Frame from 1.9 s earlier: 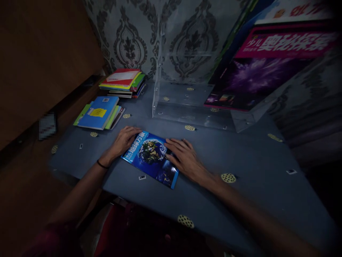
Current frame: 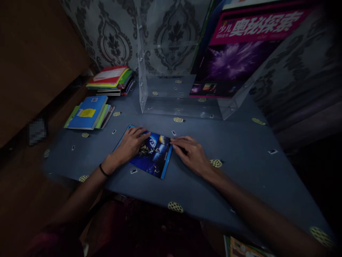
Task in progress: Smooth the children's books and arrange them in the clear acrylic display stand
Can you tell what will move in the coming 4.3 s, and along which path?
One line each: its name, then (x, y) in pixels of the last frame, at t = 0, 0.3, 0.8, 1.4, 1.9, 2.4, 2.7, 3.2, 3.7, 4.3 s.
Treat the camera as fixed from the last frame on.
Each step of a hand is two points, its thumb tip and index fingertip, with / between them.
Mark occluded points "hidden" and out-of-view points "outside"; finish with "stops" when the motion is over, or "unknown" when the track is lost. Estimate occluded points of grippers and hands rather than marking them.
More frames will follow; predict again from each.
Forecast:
blue children's book with Earth cover: (144, 151) (143, 151) (140, 147) (140, 142) (139, 142) (139, 142) (139, 142) (138, 142) (140, 141) (138, 143)
left hand: (141, 140)/(150, 134) (150, 156)/(158, 150) (133, 164)/(142, 157) (131, 129)/(134, 124) (120, 132)/(122, 127) (126, 130)/(127, 126) (138, 125)/(139, 119) (146, 133)/(150, 126) (154, 162)/(163, 155) (132, 172)/(141, 166)
right hand: (173, 145)/(167, 144) (174, 145)/(167, 144) (169, 151)/(164, 149) (165, 159)/(156, 157) (165, 158)/(156, 157) (165, 159)/(157, 157) (165, 159)/(156, 157) (167, 158)/(158, 156) (171, 149)/(164, 150) (166, 158)/(158, 156)

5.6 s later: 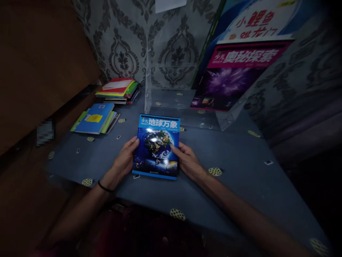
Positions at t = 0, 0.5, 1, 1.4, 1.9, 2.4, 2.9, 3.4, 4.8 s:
blue children's book with Earth cover: (158, 146) (163, 146) (160, 145) (160, 147) (161, 151) (159, 151) (155, 156) (155, 156) (148, 156)
left hand: (142, 139)/(143, 137) (146, 134)/(150, 137) (144, 133)/(147, 136) (144, 132)/(148, 136) (147, 132)/(147, 132) (163, 148)/(151, 126) (167, 167)/(151, 133) (164, 166)/(156, 131) (137, 134)/(141, 132)
right hand: (169, 146)/(163, 142) (174, 146)/(167, 143) (173, 148)/(167, 146) (178, 141)/(167, 143) (180, 144)/(168, 146) (174, 147)/(167, 147) (167, 153)/(162, 151) (167, 155)/(162, 152) (167, 146)/(161, 140)

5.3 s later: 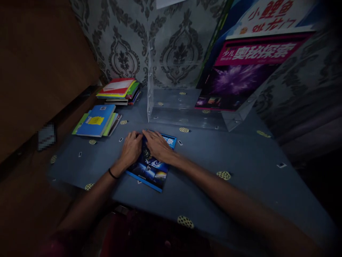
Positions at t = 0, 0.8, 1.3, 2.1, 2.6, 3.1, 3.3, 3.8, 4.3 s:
blue children's book with Earth cover: (152, 160) (153, 159) (152, 161) (153, 134) (157, 157) stops
left hand: (140, 140)/(145, 137) (152, 156)/(157, 146) (137, 175)/(143, 164) (139, 140)/(144, 131) (136, 174)/(153, 169) (157, 156)/(161, 146) (155, 145)/(159, 139) (153, 143)/(156, 140) (141, 151)/(145, 144)
right hand: (146, 143)/(139, 132) (172, 153)/(167, 141) (169, 163)/(165, 152) (161, 156)/(154, 151) (174, 138)/(169, 132) (173, 143)/(168, 131) (174, 144)/(169, 131) (161, 158)/(153, 152) (164, 155)/(158, 146)

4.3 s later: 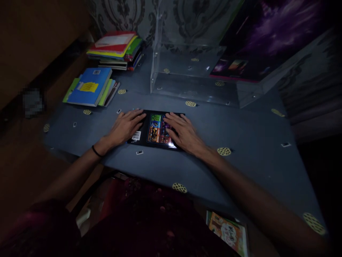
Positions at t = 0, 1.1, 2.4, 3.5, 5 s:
blue children's book with Earth cover: (157, 130) (157, 130) (156, 129) (162, 118) (173, 116)
left hand: (141, 123)/(146, 116) (146, 147)/(149, 136) (137, 118)/(142, 111) (149, 126)/(153, 128) (156, 108)/(158, 106)
right hand: (166, 128)/(160, 119) (153, 149)/(151, 135) (166, 130)/(162, 121) (189, 113)/(174, 119) (191, 117)/(185, 124)

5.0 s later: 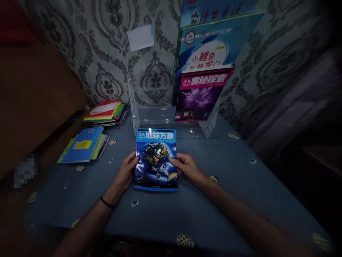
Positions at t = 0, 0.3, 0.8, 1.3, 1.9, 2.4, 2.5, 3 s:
blue children's book with Earth cover: (156, 159) (156, 159) (158, 161) (157, 164) (152, 171) stops
left hand: (141, 156)/(143, 152) (140, 156)/(141, 152) (145, 158)/(144, 152) (149, 162)/(142, 149) (142, 161)/(138, 151) (137, 156)/(141, 149) (138, 154)/(142, 148) (152, 154)/(160, 147)
right hand: (168, 158)/(168, 163) (169, 158)/(168, 163) (173, 153)/(165, 155) (171, 159)/(160, 155) (166, 164)/(159, 164) (165, 167)/(159, 169) (165, 167)/(159, 169) (165, 168)/(162, 170)

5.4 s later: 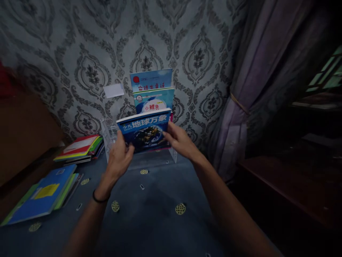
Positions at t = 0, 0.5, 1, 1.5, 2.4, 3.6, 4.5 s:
blue children's book with Earth cover: (146, 133) (157, 126) (160, 130) (157, 133) stops
left hand: (131, 143)/(128, 133) (142, 134)/(141, 125) (145, 134)/(146, 128) (143, 138)/(142, 128) (144, 138)/(143, 130) (144, 137)/(145, 132) (144, 137)/(145, 134)

